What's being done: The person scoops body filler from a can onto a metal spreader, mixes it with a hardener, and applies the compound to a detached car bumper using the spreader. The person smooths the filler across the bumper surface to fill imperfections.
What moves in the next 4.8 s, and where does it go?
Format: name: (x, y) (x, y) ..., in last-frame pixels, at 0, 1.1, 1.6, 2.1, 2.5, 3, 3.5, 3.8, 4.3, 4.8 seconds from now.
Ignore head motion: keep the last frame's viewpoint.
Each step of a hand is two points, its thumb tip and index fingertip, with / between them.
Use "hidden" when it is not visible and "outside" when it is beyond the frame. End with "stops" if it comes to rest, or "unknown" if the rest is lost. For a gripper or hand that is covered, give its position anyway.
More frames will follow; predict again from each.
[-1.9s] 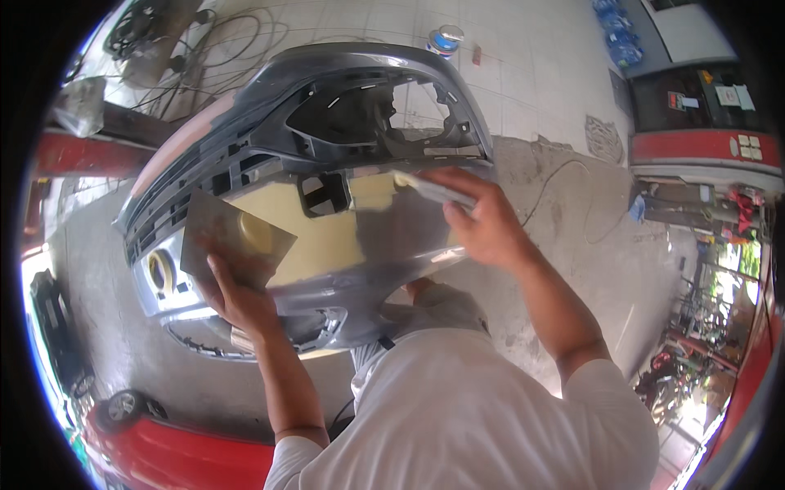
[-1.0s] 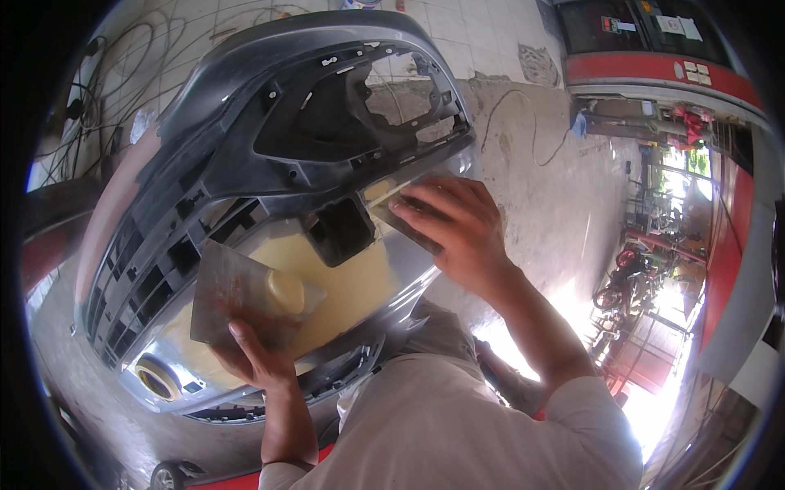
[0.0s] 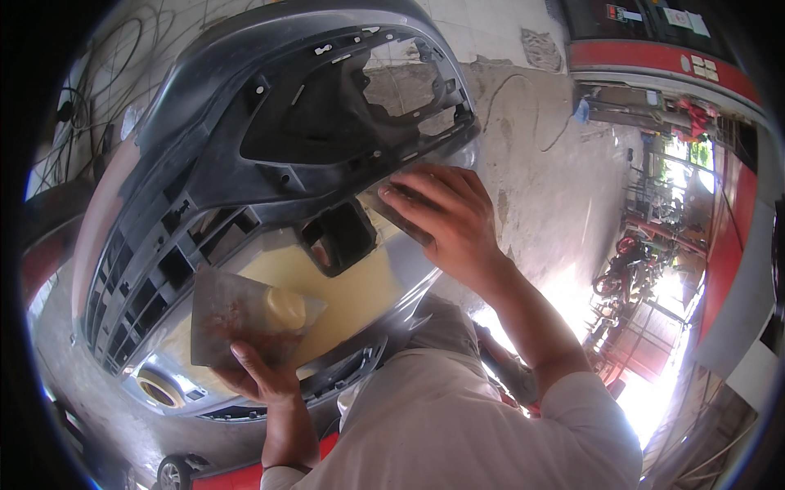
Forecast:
small metal filler spreader: (395, 208) (385, 223) (387, 213) (406, 232) (383, 213) (403, 232) (387, 212) (410, 232) (411, 198) (390, 208)
right hand: (423, 217)/(390, 194) (397, 239)/(384, 213) (407, 220)/(384, 198) (411, 243)/(394, 219) (399, 225)/(378, 203) (412, 243)/(393, 222) (404, 221)/(382, 198) (420, 238)/(402, 216) (434, 210)/(410, 187) (414, 217)/(391, 195)

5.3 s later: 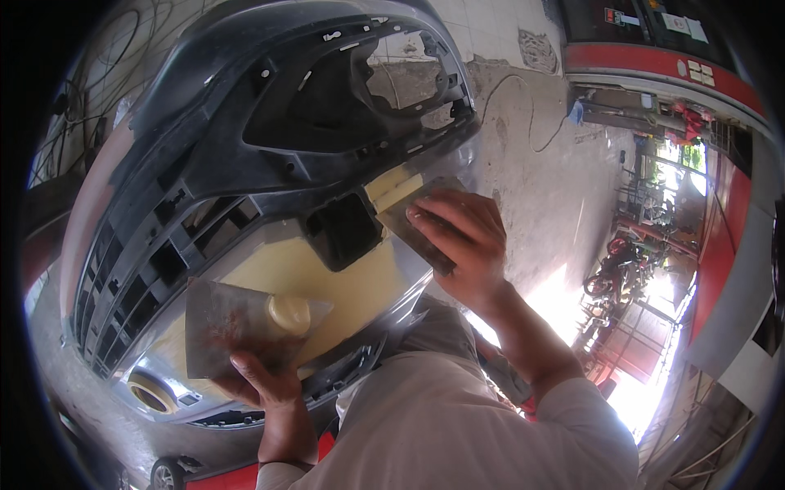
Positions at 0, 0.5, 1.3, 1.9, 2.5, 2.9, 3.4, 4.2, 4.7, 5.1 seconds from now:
large rust-stained metal plate: (250, 328) (248, 327) (248, 327) (277, 323) (368, 410) (602, 292) (623, 183) (626, 35) hidden outside
small metal filler spreader: (415, 223) (398, 203) (396, 207) (418, 364) (511, 231) (584, 299) (625, 199) (645, 69) outside hidden
left hand: (230, 357)/(201, 331) (235, 362)/(204, 333) (229, 359)/(205, 332) (263, 361)/(220, 332) (366, 438)/(331, 421) (590, 304)/(602, 293) (626, 175)/(620, 162) (628, 31)/(618, 22) unknown
right hand: (422, 232)/(412, 210) (412, 214)/(400, 191) (408, 221)/(398, 200) (419, 390)/(421, 388) (522, 235)/(514, 231) (578, 301)/(584, 299) (609, 204)/(634, 199) (632, 78)/(652, 74) outside unknown

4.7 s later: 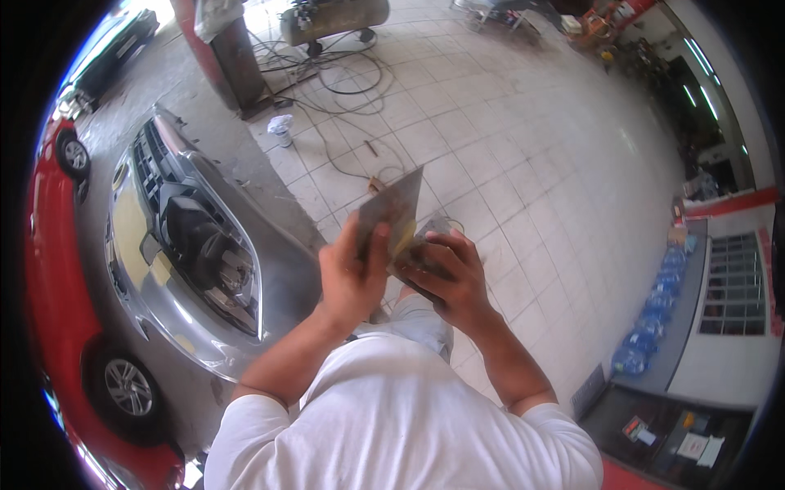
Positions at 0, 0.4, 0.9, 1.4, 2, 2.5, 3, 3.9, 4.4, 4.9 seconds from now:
large rust-stained metal plate: (390, 218) (238, 177) (179, 242) (155, 224) (153, 217) (153, 191) (154, 185) (158, 186) (167, 191) (180, 217)
small metal filler spreader: (420, 263) (398, 129) (226, 80) (170, 139) (169, 133) (162, 125) (167, 116) (164, 122) (164, 129) (170, 128)
left hand: (375, 227)/(373, 211) (220, 195)/(218, 186) (175, 267)/(172, 263) (150, 242)/(152, 249) (151, 227)/(154, 240) (152, 195)/(155, 204) (151, 189)/(154, 199) (154, 190)/(155, 205) (163, 195)/(166, 213) (179, 220)/(182, 236)
right hand: (425, 280)/(408, 269) (411, 140)/(393, 120) (234, 77)/(220, 80) (175, 122)/(171, 140) (172, 118)/(169, 134) (165, 108)/(162, 127) (165, 105)/(163, 120) (164, 112)/(161, 125) (164, 118)/(163, 132) (171, 117)/(168, 133)

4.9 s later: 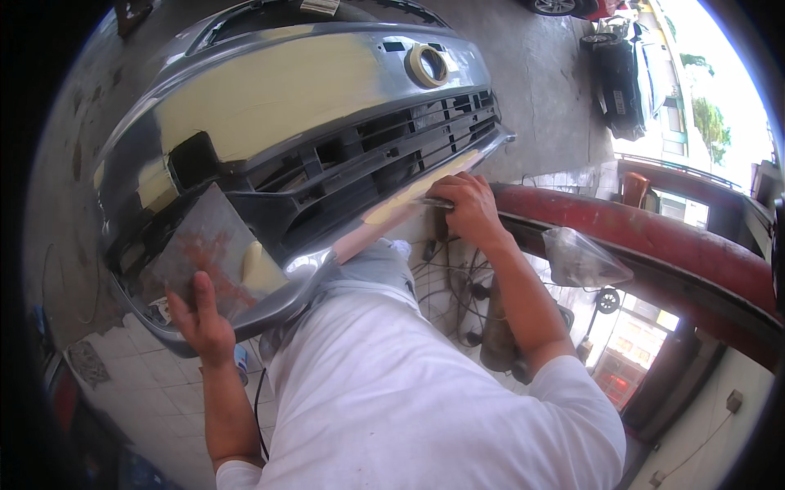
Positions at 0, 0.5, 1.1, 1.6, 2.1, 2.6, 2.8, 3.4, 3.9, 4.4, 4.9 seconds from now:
large rust-stained metal plate: (215, 255) (200, 261) (221, 247) (411, 204) (294, 222) (262, 241) (253, 242) (208, 269) (204, 251) (274, 232) (327, 206)
small metal filler spreader: (432, 201) (371, 233) (419, 213) (444, 230) (446, 180) (453, 184) (420, 198) (360, 216) (410, 235) (472, 173) (472, 172)
left hand: (196, 278)/(188, 250) (177, 283)/(172, 254) (191, 263)/(191, 235) (399, 224)/(391, 199) (273, 234)/(263, 214) (250, 256)/(223, 240) (239, 260)/(213, 246) (190, 293)/(178, 280) (200, 275)/(178, 257) (256, 249)/(234, 228) (313, 217)/(283, 203)
right hand: (448, 212)/(426, 194) (397, 238)/(375, 224) (431, 229)/(419, 209) (434, 263)/(428, 247) (463, 192)/(445, 176) (460, 193)/(443, 180) (443, 202)/(424, 191) (390, 222)/(367, 214) (431, 237)/(411, 221) (479, 181)/(466, 165) (485, 185)/(471, 170)

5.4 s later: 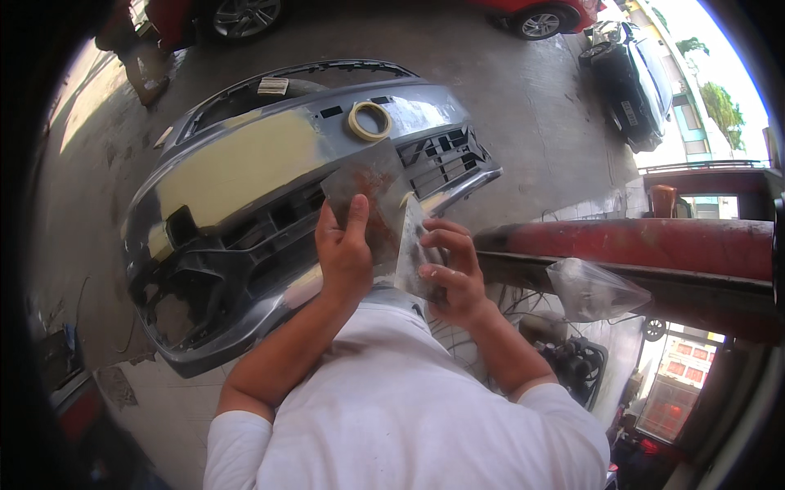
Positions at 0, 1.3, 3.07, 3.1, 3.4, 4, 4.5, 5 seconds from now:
large rust-stained metal plate: (372, 200) (268, 234) (263, 174) (265, 177) (269, 199) (235, 239) (209, 261) (194, 262)
small metal filler spreader: (415, 251) (455, 196) (436, 207) (445, 207) (459, 235) (463, 201) (460, 202) (444, 211)
left hand: (357, 197)/(359, 185) (245, 238)/(248, 225) (251, 169)/(264, 167) (249, 176)/(262, 174) (252, 203)/(265, 198) (210, 248)/(227, 237) (184, 274)/(198, 257) (171, 282)/(180, 260)
right hand: (412, 282)/(417, 266) (478, 214)/(454, 194) (445, 230)/(420, 202) (455, 226)/(432, 200) (475, 249)/(455, 223) (470, 212)/(460, 202) (464, 210)/(453, 210) (449, 214)/(440, 214)

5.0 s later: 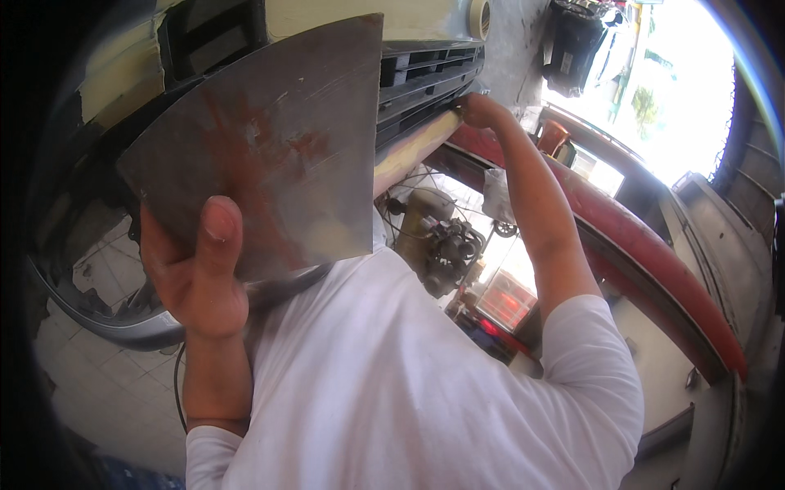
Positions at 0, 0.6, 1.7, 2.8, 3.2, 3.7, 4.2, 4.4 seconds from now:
large rust-stained metal plate: (267, 153) (254, 178) (222, 194) (167, 230) (130, 234) (141, 249) (155, 254) (174, 234)
small metal filler spreader: (457, 108) (442, 112) (395, 147) (488, 119) (468, 138) (470, 98) (459, 99) (457, 101)
left hand: (200, 217)/(193, 147) (188, 246)/(178, 165) (165, 245)/(152, 172) (178, 267)/(129, 250) (140, 264)/(105, 261) (161, 284)/(105, 281) (146, 300)/(104, 274) (198, 297)/(127, 266)
right hand: (465, 115)/(448, 107) (449, 124)/(432, 114) (411, 173)/(393, 144) (486, 129)/(486, 106) (472, 149)/(471, 124) (483, 108)/(460, 94) (463, 106)/(452, 96) (462, 107)/(449, 98)

